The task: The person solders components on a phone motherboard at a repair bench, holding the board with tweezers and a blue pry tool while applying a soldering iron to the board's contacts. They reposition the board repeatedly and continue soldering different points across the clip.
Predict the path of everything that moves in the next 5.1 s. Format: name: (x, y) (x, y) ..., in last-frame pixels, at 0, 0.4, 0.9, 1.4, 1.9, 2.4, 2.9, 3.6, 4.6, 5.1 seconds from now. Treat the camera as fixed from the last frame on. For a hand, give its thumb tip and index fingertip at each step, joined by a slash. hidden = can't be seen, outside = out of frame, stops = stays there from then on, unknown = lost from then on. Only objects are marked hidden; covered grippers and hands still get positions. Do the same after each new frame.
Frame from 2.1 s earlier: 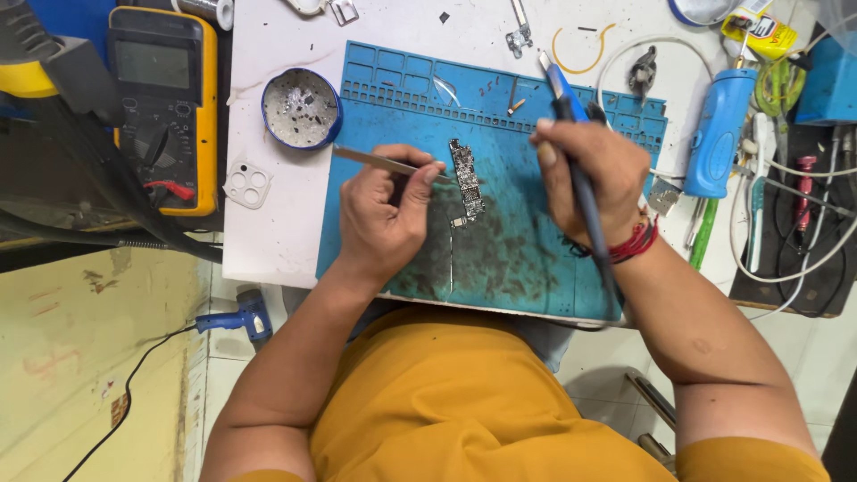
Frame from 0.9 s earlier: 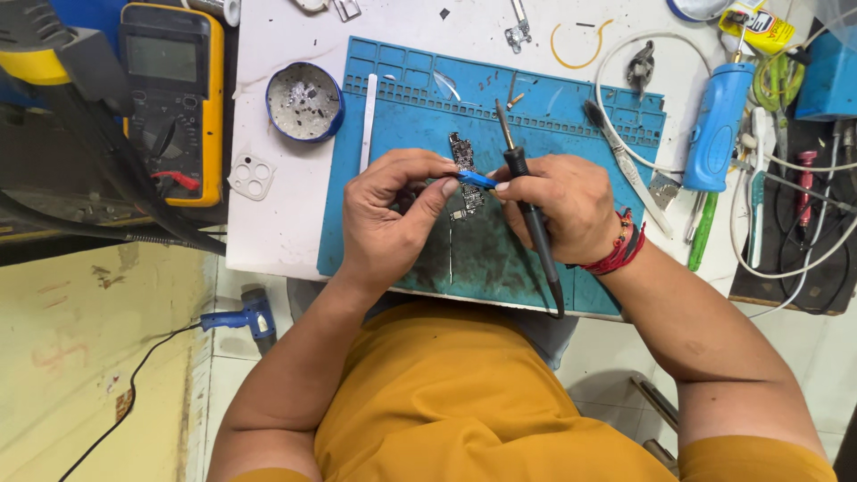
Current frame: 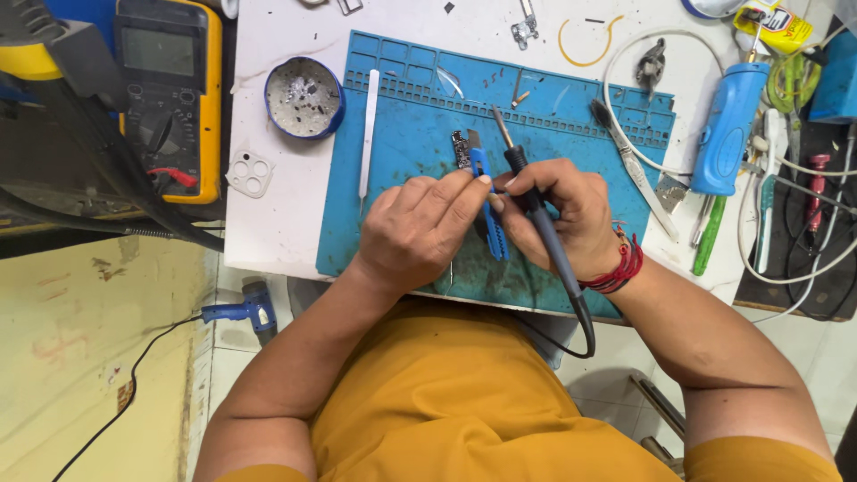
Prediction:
grey and black soldering iron: (538, 217) (561, 193) (596, 169) (583, 168) (577, 160) (577, 162) (578, 167) (576, 170) (564, 172) (558, 174)
blue utility knife: (487, 198) (428, 182) (403, 152) (389, 133) (400, 126) (399, 123) (400, 125) (395, 129) (390, 123) (388, 123)
left hand: (464, 204)/(481, 174) (455, 172)/(447, 155) (440, 154)/(425, 143) (426, 139)/(405, 121) (433, 130)/(418, 116) (433, 128)/(419, 114) (435, 131)/(418, 117) (432, 133)/(417, 119) (429, 126)/(412, 114) (425, 126)/(408, 114)
right hand: (500, 198)/(516, 181) (520, 189)/(548, 143) (525, 153)/(530, 151) (510, 152)/(512, 148) (504, 146)/(509, 144) (503, 146)/(508, 141) (504, 149)/(509, 144) (501, 152)/(507, 147) (493, 157)/(500, 148) (488, 158)/(495, 151)

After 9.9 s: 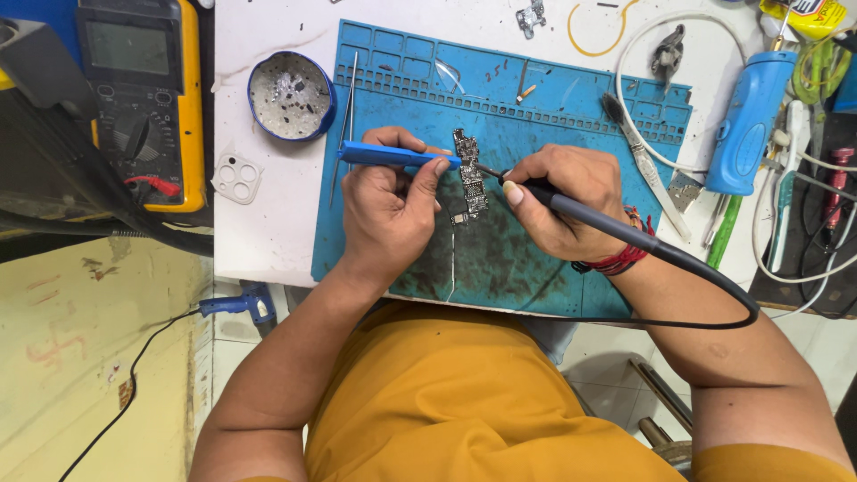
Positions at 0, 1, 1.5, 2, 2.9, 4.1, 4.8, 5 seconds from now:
grey and black soldering iron: (581, 212) (576, 217) (576, 217) (578, 217) (505, 202) (583, 214) (567, 215) (567, 216)
blue utility knife: (402, 158) (398, 156) (398, 156) (398, 157) (347, 151) (391, 156) (398, 159) (398, 159)
left hand: (439, 158)/(420, 145) (437, 156)/(418, 149) (437, 157)/(418, 147) (436, 157)/(418, 147) (390, 147)/(360, 130) (430, 154)/(423, 147) (438, 157)/(429, 150) (438, 157)/(429, 150)
right hand: (511, 187)/(519, 182) (506, 190)/(516, 188) (507, 192)/(515, 188) (509, 190)/(516, 188) (497, 190)/(474, 161) (515, 184)/(516, 180) (501, 185)/(507, 181) (502, 185)/(508, 181)

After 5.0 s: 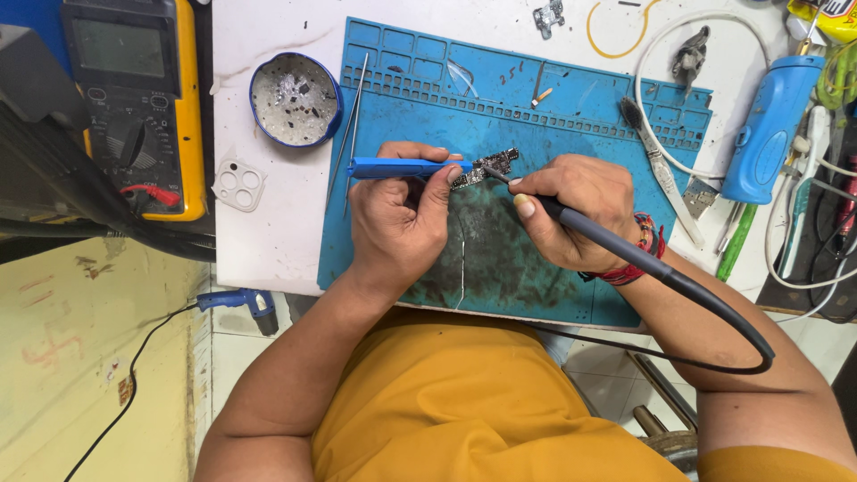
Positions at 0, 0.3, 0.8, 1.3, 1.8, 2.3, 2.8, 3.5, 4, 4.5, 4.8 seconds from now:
grey and black soldering iron: (587, 228) (587, 228) (587, 228) (582, 230) (582, 229) (580, 231) (579, 232) (581, 227) (580, 227) (591, 220) (530, 203)
right hand: (518, 194)/(525, 190) (518, 194)/(525, 190) (518, 195)/(525, 189) (514, 198)/(521, 191) (515, 196)/(521, 190) (513, 199)/(518, 192) (512, 201)/(517, 195) (513, 195)/(519, 189) (513, 194)/(519, 188) (521, 184)/(526, 169) (504, 186)/(500, 151)

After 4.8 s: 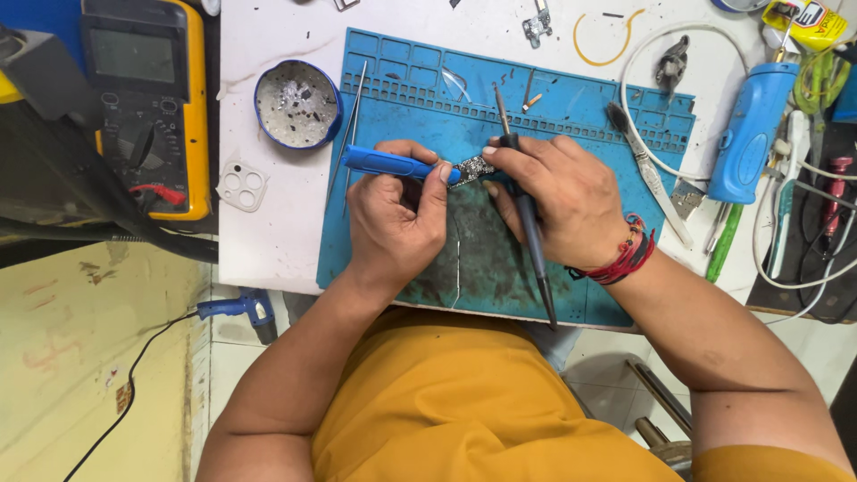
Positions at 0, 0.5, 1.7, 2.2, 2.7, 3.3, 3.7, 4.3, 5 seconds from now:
grey and black soldering iron: (525, 204) (606, 216) (586, 209) (588, 209) (586, 211) (588, 211) (589, 210) (555, 214) (615, 213)
blue utility knife: (404, 167) (406, 164) (409, 164) (409, 165) (408, 164) (408, 163) (407, 164) (388, 146) (480, 21)
left hand: (445, 163)/(431, 161) (448, 164)/(438, 158) (450, 161)/(436, 156) (450, 164)/(436, 158) (450, 164)/(436, 158) (449, 162)/(437, 157) (449, 162)/(437, 157) (429, 149)/(414, 130) (487, 225)/(454, 129)
right hand: (500, 187)/(496, 153) (537, 186)/(555, 152) (518, 185)/(526, 183) (519, 187)/(529, 186) (519, 186)/(526, 184) (522, 183)/(528, 183) (520, 182)/(528, 182) (512, 178)/(515, 160) (545, 178)/(552, 155)

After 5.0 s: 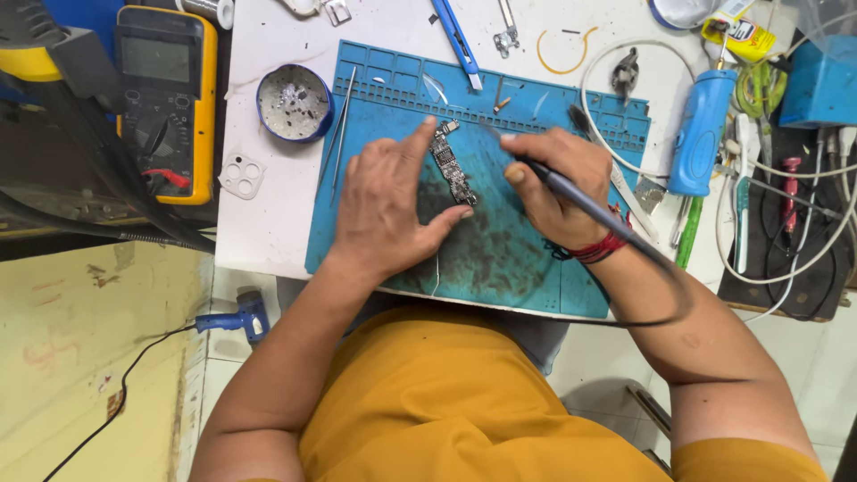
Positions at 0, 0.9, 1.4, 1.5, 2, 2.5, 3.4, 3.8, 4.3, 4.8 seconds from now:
grey and black soldering iron: (573, 194) (569, 187) (568, 188) (568, 190) (630, 132) (580, 234) (578, 275) (604, 248) (570, 239) (533, 251)
left hand: (461, 210)/(427, 119) (461, 204)/(444, 108) (460, 205)/(445, 110) (459, 204)/(444, 111) (454, 209)/(438, 120) (450, 211)/(433, 125) (453, 211)/(439, 128) (454, 205)/(442, 118) stops
right hand: (510, 164)/(516, 144) (508, 171)/(514, 174) (507, 172)/(515, 177) (509, 171)/(515, 174) (654, 97)/(610, 115) (534, 196)/(544, 189) (523, 220)/(532, 225) (535, 204)/(542, 204) (519, 207)/(529, 191) (491, 210)/(498, 210)

